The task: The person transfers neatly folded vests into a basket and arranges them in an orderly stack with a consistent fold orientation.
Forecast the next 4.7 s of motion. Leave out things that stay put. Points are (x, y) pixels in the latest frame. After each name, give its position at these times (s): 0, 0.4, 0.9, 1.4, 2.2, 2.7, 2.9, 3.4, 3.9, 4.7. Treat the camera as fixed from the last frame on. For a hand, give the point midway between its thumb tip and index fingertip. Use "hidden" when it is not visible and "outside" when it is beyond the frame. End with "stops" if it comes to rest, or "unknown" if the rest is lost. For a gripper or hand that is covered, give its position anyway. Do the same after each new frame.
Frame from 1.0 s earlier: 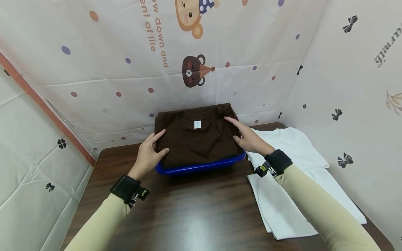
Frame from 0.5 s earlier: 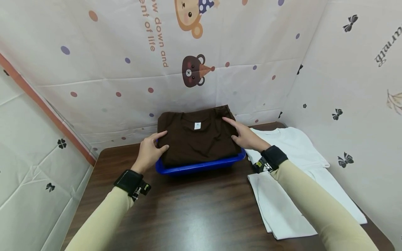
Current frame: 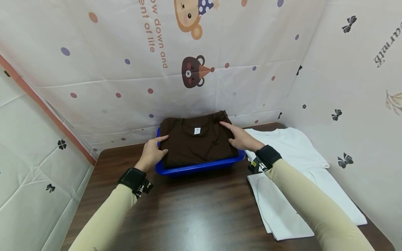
folded brown shirt: (197, 142) (198, 145) (197, 146) stops
neatly folded white shirt: (293, 206) (293, 206) (293, 206) (293, 206) (293, 206) (293, 206) (293, 206) (293, 206) (293, 206) (291, 198)
left hand: (168, 143) (171, 146) (171, 145) (171, 145) (169, 143) (158, 151) (155, 154) (150, 163) (145, 172) (146, 176)
right hand: (226, 131) (223, 133) (221, 133) (224, 133) (230, 128) (253, 134) (265, 139) (293, 152) (317, 173) (320, 186)

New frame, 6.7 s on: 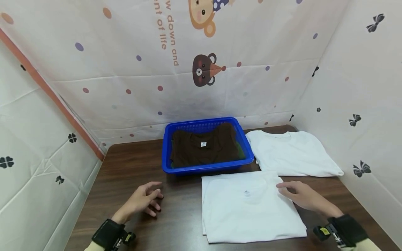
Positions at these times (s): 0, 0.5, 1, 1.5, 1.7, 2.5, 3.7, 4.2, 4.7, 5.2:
neatly folded white shirt: (249, 206) (231, 206) (212, 208) (207, 209) (207, 209) (214, 207) (216, 207) (213, 206) stops
left hand: (160, 189) (159, 192) (157, 198) (165, 200) (170, 201) (182, 196) (184, 195) (186, 194) (183, 191) (182, 191)
right hand: (281, 191) (264, 191) (247, 193) (242, 193) (243, 193) (257, 187) (239, 191) (233, 195) (233, 193) (235, 192)

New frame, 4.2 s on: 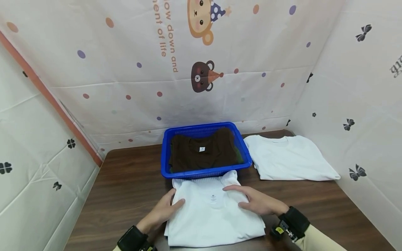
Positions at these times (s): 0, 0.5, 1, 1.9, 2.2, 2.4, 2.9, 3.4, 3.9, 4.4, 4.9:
neatly folded white shirt: (212, 211) (213, 210) (212, 210) (213, 210) (213, 210) (214, 210) (214, 207) (214, 204) (207, 187) (198, 178) (187, 170)
left hand: (185, 198) (182, 196) (181, 196) (176, 196) (175, 196) (175, 194) (177, 187) (175, 186) (163, 176) (155, 173) (151, 172)
right hand: (232, 200) (232, 197) (233, 196) (239, 192) (239, 193) (241, 194) (244, 193) (248, 196) (246, 180) (233, 167) (218, 155)

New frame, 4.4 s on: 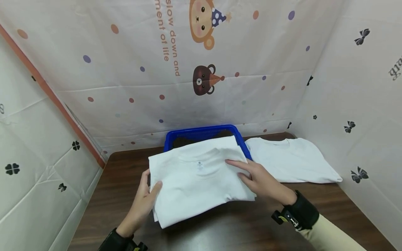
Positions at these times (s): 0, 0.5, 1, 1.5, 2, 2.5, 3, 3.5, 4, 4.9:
neatly folded white shirt: (200, 180) (189, 171) (186, 167) (183, 160) (186, 154) (195, 150) (197, 147) (202, 145) (205, 147) (204, 151)
left hand: (157, 175) (153, 174) (148, 169) (148, 164) (154, 161) (159, 153) (161, 149) (166, 145) (171, 145) (174, 148)
right hand: (234, 169) (220, 157) (217, 151) (214, 142) (216, 137) (225, 134) (229, 134) (233, 133) (234, 134) (230, 137)

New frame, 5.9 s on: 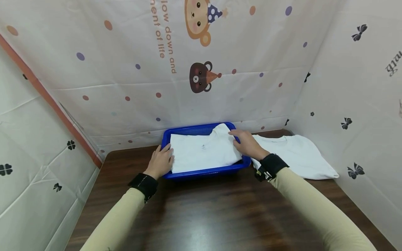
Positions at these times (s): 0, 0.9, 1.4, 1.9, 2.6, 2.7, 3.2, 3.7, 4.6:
white crew-neck shirt: (293, 155) (293, 155) (293, 155) (293, 155) (293, 155) (288, 156) (287, 157) (289, 160) (294, 173)
left hand: (173, 154) (174, 149) (162, 146) (146, 155) (139, 164) (139, 165) stops
right hand: (232, 137) (245, 139) (257, 142) (270, 150) (277, 153) (277, 154) (277, 157) (278, 160) (283, 173)

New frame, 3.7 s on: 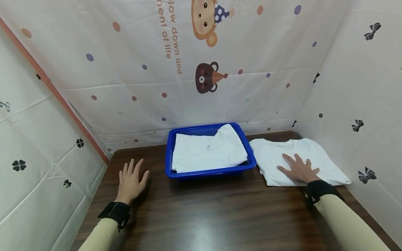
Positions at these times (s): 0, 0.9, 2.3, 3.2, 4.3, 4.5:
white crew-neck shirt: (296, 162) (301, 176) (306, 196) (302, 195) (283, 207) (278, 208)
right hand: (285, 163) (289, 176) (298, 196) (315, 176) (300, 186) (296, 188)

